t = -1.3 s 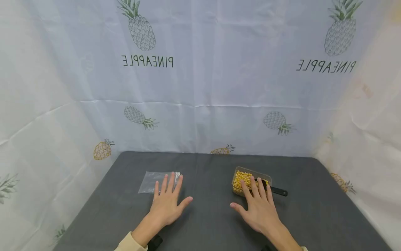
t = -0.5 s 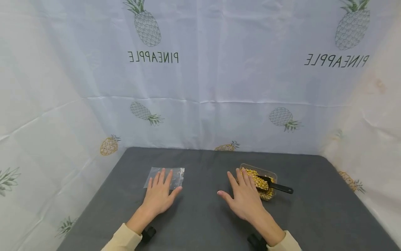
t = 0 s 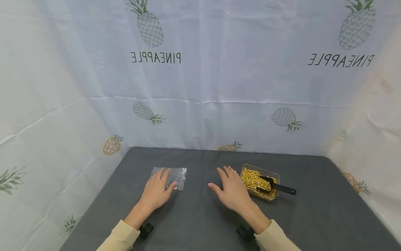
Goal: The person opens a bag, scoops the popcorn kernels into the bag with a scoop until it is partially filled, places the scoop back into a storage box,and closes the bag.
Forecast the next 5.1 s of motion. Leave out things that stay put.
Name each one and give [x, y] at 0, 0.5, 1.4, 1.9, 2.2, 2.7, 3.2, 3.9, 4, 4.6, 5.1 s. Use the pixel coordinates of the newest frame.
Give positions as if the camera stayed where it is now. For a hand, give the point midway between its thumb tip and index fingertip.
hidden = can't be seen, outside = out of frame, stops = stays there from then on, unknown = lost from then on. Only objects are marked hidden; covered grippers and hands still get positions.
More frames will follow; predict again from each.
clear plastic zip bag: [169, 178] [169, 178] [169, 178] [168, 178] [169, 178] [170, 180] [174, 180] [179, 179] [181, 179] [188, 177] [201, 177]
left hand: [171, 178] [168, 174] [167, 175] [162, 180] [160, 181] [162, 185] [164, 183] [169, 181] [170, 181] [177, 178] [189, 177]
right hand: [214, 178] [201, 171] [186, 167] [183, 170] [182, 171] [182, 174] [184, 174] [192, 172] [193, 172] [204, 170] [217, 171]

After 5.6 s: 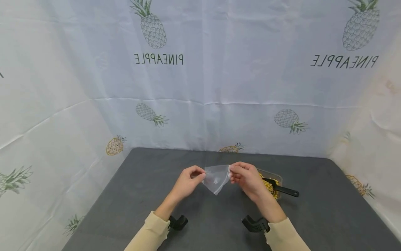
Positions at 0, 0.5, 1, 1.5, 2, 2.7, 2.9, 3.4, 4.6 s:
clear plastic zip bag: [214, 178] [222, 175] [227, 175] [227, 174] [229, 175] [226, 185] stops
left hand: [206, 177] [218, 173] [231, 180] [227, 176] [228, 176] [226, 179] stops

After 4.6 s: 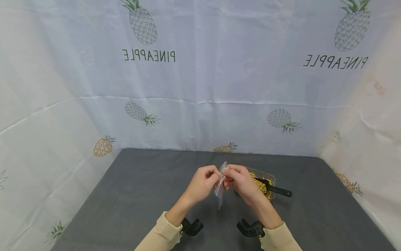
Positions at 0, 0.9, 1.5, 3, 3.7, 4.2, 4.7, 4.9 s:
clear plastic zip bag: [220, 185] [217, 183] [218, 187] [220, 182] [219, 182] [216, 181] [213, 183] [212, 183]
left hand: [220, 181] [212, 177] [213, 180] [230, 179] [230, 182] [228, 182] [225, 185] [224, 186]
right hand: [225, 177] [233, 179] [235, 181] [231, 180] [234, 179] [234, 181] [237, 181] [244, 183]

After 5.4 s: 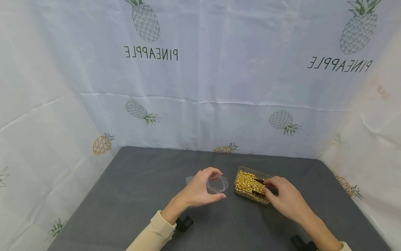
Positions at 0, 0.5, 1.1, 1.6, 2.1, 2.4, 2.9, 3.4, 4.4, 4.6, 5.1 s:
black plastic scoop: [264, 187] [268, 188] [268, 187] [273, 186] [278, 186] [276, 187] [270, 186] [262, 185] [242, 188] [240, 187] [237, 187]
right hand: [264, 190] [272, 195] [271, 194] [278, 192] [284, 192] [283, 193] [277, 191] [269, 190] [249, 191] [247, 190] [242, 190]

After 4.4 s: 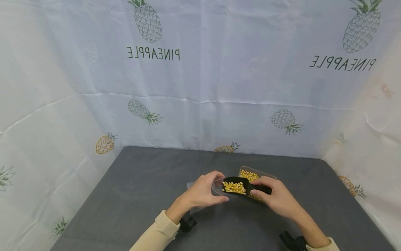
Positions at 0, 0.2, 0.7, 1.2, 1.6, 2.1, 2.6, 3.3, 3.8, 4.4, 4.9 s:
black plastic scoop: [244, 187] [242, 187] [239, 186] [236, 185] [235, 184] [240, 184] [252, 183] [269, 180] [275, 182] [277, 186] [272, 186]
right hand: [251, 190] [249, 190] [244, 189] [242, 188] [242, 188] [246, 188] [259, 186] [277, 183] [282, 186] [283, 190] [277, 191]

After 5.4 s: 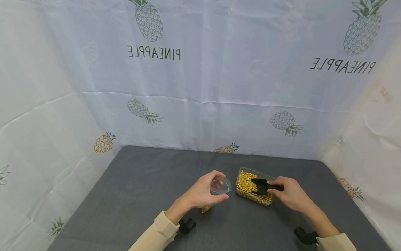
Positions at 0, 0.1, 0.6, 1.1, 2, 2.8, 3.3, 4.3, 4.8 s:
black plastic scoop: [266, 186] [264, 186] [260, 185] [266, 186] [270, 186] [265, 181] [260, 180] [247, 185] [241, 186]
right hand: [269, 191] [268, 191] [263, 191] [270, 190] [277, 191] [272, 185] [267, 184] [254, 188] [248, 188]

